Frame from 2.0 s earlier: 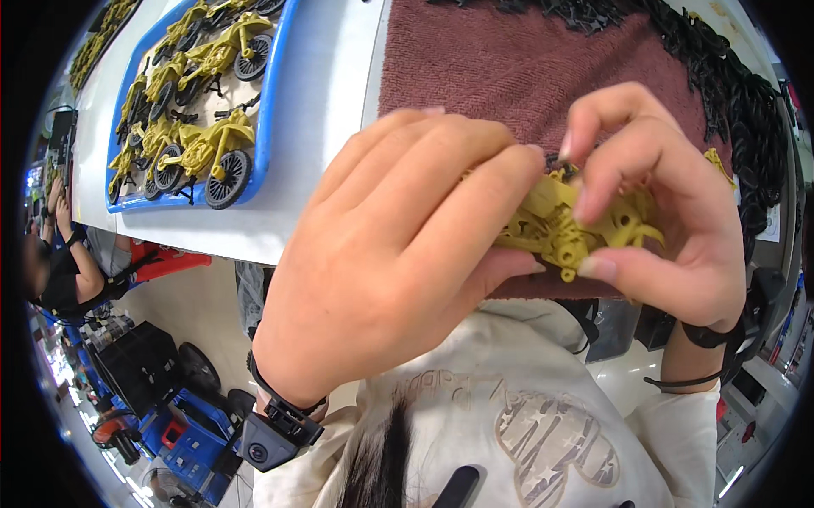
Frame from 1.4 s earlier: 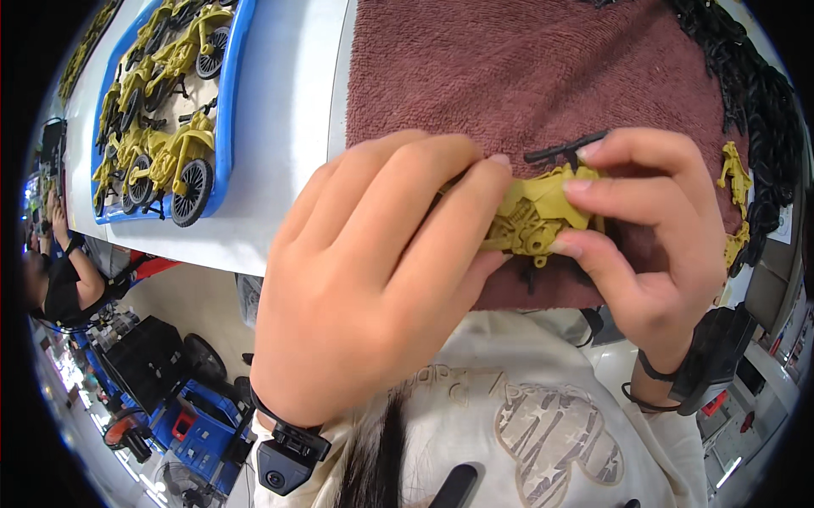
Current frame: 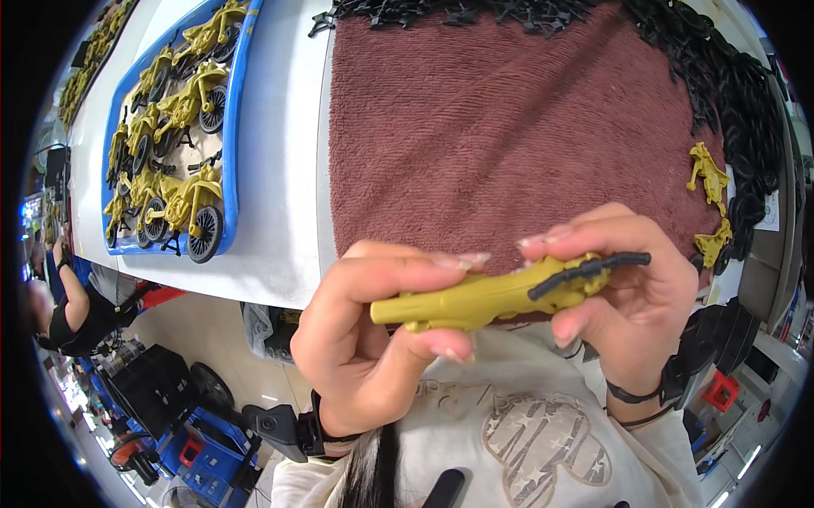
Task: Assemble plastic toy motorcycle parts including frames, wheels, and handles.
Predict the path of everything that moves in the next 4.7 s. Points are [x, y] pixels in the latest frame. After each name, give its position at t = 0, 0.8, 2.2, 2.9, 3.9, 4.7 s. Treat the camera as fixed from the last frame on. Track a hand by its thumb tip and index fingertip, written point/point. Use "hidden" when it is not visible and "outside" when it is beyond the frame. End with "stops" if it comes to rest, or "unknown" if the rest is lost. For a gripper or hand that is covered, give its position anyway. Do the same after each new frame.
yellow toy motorcycle: [502, 295] [580, 241] [530, 235] [97, 128] hidden hidden
left hand: [480, 364]/[426, 262] [502, 328]/[469, 235] [494, 339]/[481, 228] [91, 117]/[83, 126] unknown
right hand: [532, 380]/[557, 247] [583, 292]/[588, 173] [520, 354]/[531, 139] [530, 281]/[526, 219] [572, 297]/[580, 273] [695, 280]/[718, 234]

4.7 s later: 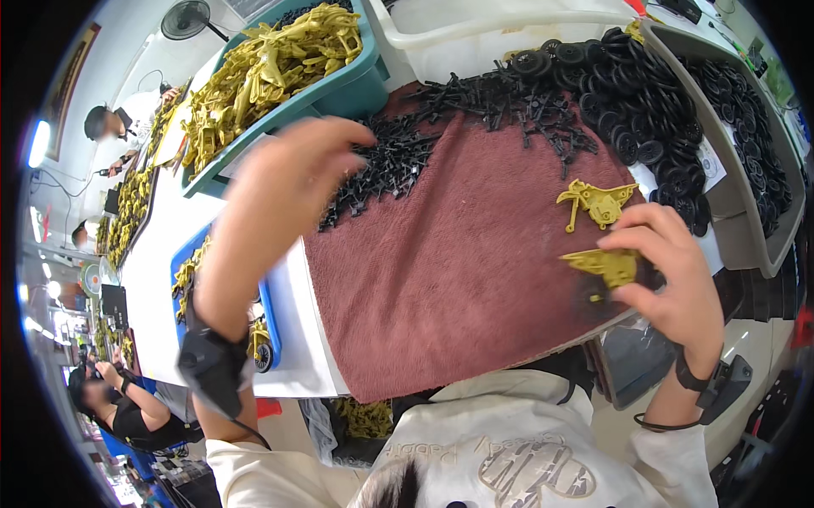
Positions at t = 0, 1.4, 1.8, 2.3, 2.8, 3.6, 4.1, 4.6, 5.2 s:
yellow toy motorcycle with wheels: [610, 268] [467, 315] stops
yellow motorcycle frame half: [598, 202] [598, 202] [598, 202] [598, 202] [598, 202] [598, 202] [598, 202] [592, 198] [616, 209]
black toy handlebar: hidden [566, 244] [533, 297] [536, 271] [496, 244] [487, 271] stops
left hand: [349, 154]/[358, 135] [374, 194]/[376, 186] [432, 372]/[415, 368] [467, 358]/[447, 376] [470, 350]/[460, 365] [466, 358]/[456, 366] outside unknown
right hand: [619, 295]/[612, 247] [558, 252]/[559, 241] [520, 304]/[514, 290] [517, 295]/[511, 266] [486, 272]/[478, 243] [467, 294]/[481, 260] [602, 236]/[603, 210] [606, 225]/[600, 183] [619, 227]/[593, 183]

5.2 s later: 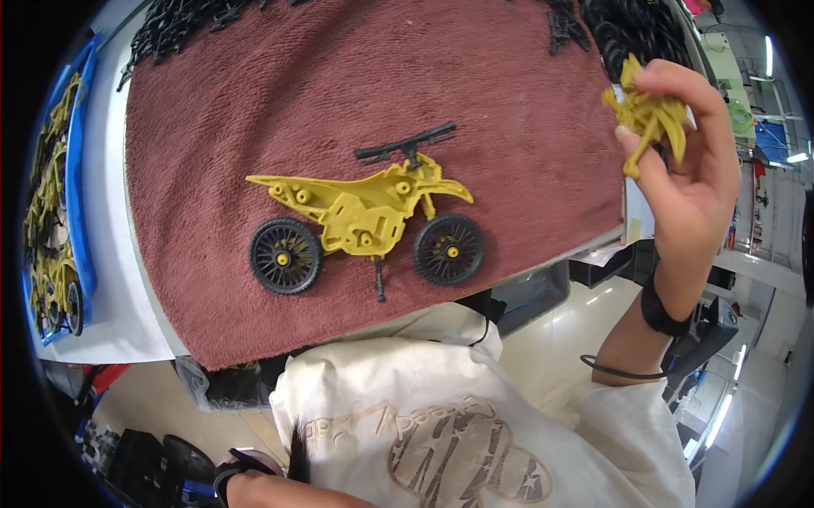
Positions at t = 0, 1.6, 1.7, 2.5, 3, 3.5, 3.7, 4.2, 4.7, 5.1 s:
yellow toy motorcycle with wheels: [362, 213] [369, 224] [371, 222] [377, 316] [406, 236] [446, 303] [431, 304] [446, 240] hidden hidden
yellow motorcycle frame half: [649, 117] [368, 219] [371, 217] [351, 326] [391, 253] [416, 302] [396, 306] hidden hidden hidden
black toy handlebar: [407, 144] [434, 151] [435, 150] [500, 299] [538, 208] hidden hidden hidden hidden hidden
small black kickstand: [379, 279] [381, 284] [382, 286] hidden hidden [336, 339] [314, 337] hidden hidden hidden
left hand: outside [326, 265]/[317, 180] [328, 266]/[320, 181] [366, 404]/[290, 286] [370, 342]/[313, 226] [350, 347]/[318, 292] [329, 327]/[308, 296] [376, 333]/[344, 250] unknown
right hand: [633, 140]/[635, 73] [445, 228]/[425, 182] [439, 227]/[424, 180] [441, 431]/[438, 257] [471, 298]/[458, 154] [394, 344]/[374, 260] [449, 406]/[420, 236] [417, 297]/[424, 207] [473, 187]/[461, 130] [372, 253]/[367, 215]

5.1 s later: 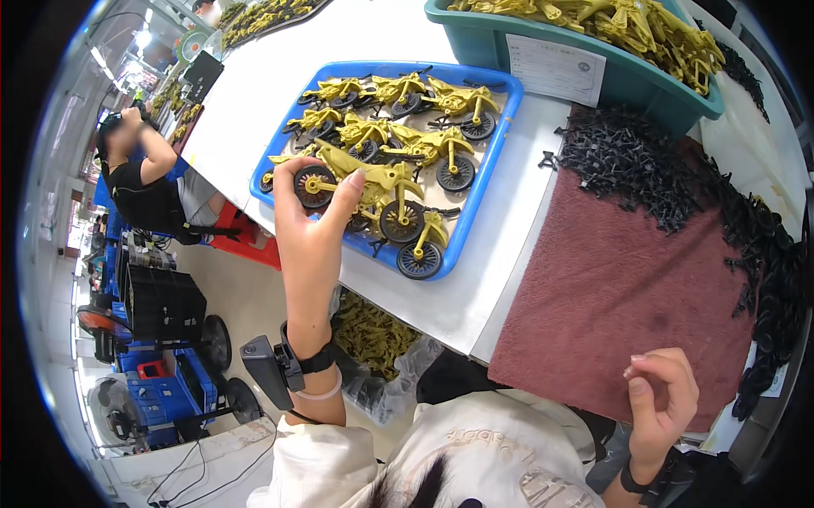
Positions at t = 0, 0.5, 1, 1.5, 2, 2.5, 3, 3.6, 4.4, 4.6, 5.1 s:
yellow toy motorcycle with wheels: [361, 184] [372, 199] [417, 194] stops
yellow motorcycle frame half: hidden hidden hidden [788, 134] [657, 399] [604, 278] stops
yellow motorcycle frame half: hidden hidden hidden [600, 129] [639, 402] [646, 376] [560, 349] [549, 330] [555, 317] stops
yellow motorcycle frame half: hidden hidden hidden hidden hidden hidden hidden hidden [548, 70] [543, 142] [541, 143]
yellow motorcycle frame half: hidden hidden hidden hidden hidden hidden hidden hidden [537, 68] [535, 142] [535, 141]
left hand: [349, 172]/[320, 163] [358, 195]/[328, 184] outside [717, 119]/[690, 112] [628, 479]/[663, 380] [579, 273]/[581, 230] [567, 258]/[574, 226] outside [564, 39]/[538, 4] [546, 77]/[544, 24] [534, 168]/[542, 132]
right hand: [632, 379]/[639, 362] [616, 375]/[622, 365] [659, 384]/[667, 375] [679, 377]/[722, 338] [632, 435]/[649, 423] [678, 371]/[692, 365] [619, 355]/[626, 344] [601, 386]/[619, 364] [670, 371]/[684, 360] [656, 382]/[669, 372] [673, 384]/[685, 375]

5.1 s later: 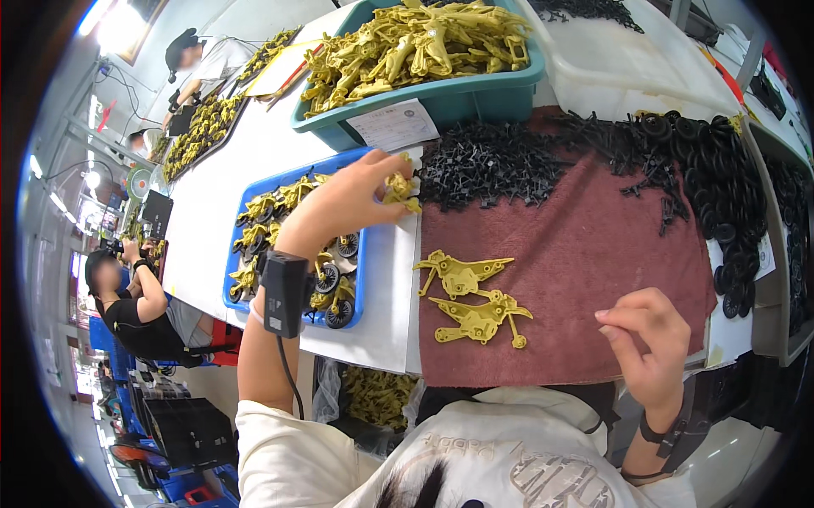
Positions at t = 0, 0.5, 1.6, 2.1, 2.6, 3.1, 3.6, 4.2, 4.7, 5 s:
yellow motorcycle frame half: [403, 189] [475, 254] [579, 349] [665, 293] [568, 271] stops
yellow motorcycle frame half: [397, 190] [462, 266] [568, 352] [477, 339] [551, 331] [555, 323] [551, 341] [555, 333] stops
yellow motorcycle frame half: hidden hidden hidden hidden hidden hidden hidden [407, 44] [577, 310] [587, 340]
yellow motorcycle frame half: hidden hidden hidden hidden hidden hidden hidden [403, 40] [563, 308] [572, 340]
left hand: [404, 212]/[402, 180] [389, 267]/[405, 255] [602, 404]/[603, 311] [431, 353]/[484, 320] [519, 329]/[528, 315] [503, 318]/[499, 248] [446, 60]/[420, 20] [384, 35]/[392, 27] [582, 399]/[563, 290] [581, 402]/[577, 327]
right hand: [605, 329]/[607, 315] [574, 331]/[588, 269] [565, 392]/[577, 360] [704, 295]/[697, 292] [598, 319]/[597, 292] [587, 325]/[591, 301] [576, 336]/[573, 306] [650, 296]/[655, 270] [577, 349]/[590, 316] [591, 381]/[602, 362]

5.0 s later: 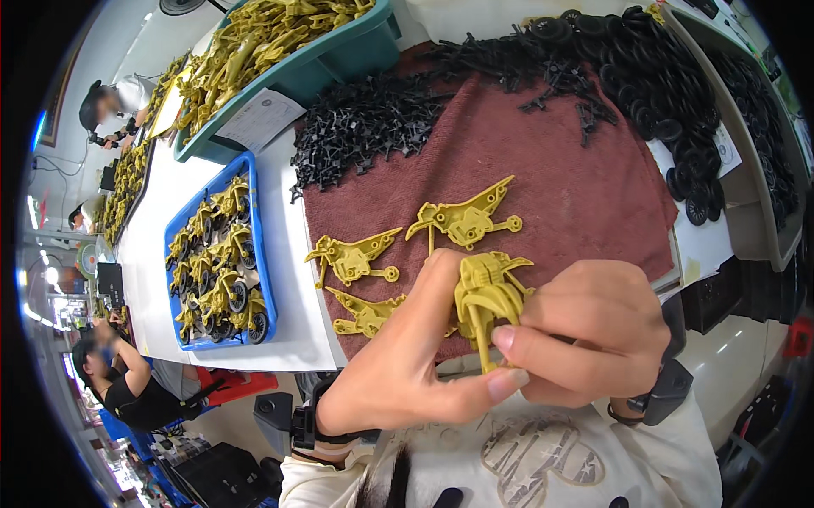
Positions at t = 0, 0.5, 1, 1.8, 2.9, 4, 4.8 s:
yellow motorcycle frame half: [499, 300] [511, 331] [534, 371] [581, 254] [579, 255] [556, 267] [583, 233]
yellow motorcycle frame half: [476, 305] [485, 335] [505, 377] [410, 286] [546, 197] stops
yellow motorcycle frame: hidden hidden hidden hidden hidden [280, 52] [441, 247]
left hand: [508, 377]/[489, 284] [503, 428]/[508, 300] [498, 412]/[545, 325] [387, 255]/[408, 219] [497, 293]/[473, 203] [302, 47]/[290, 41] [505, 309]/[442, 200]
right hand: [517, 349]/[510, 332] [528, 368]/[523, 365] [548, 392]/[546, 401] [628, 249]/[625, 230] [565, 180]/[563, 169] [596, 281]/[600, 241] [474, 330]/[467, 256]

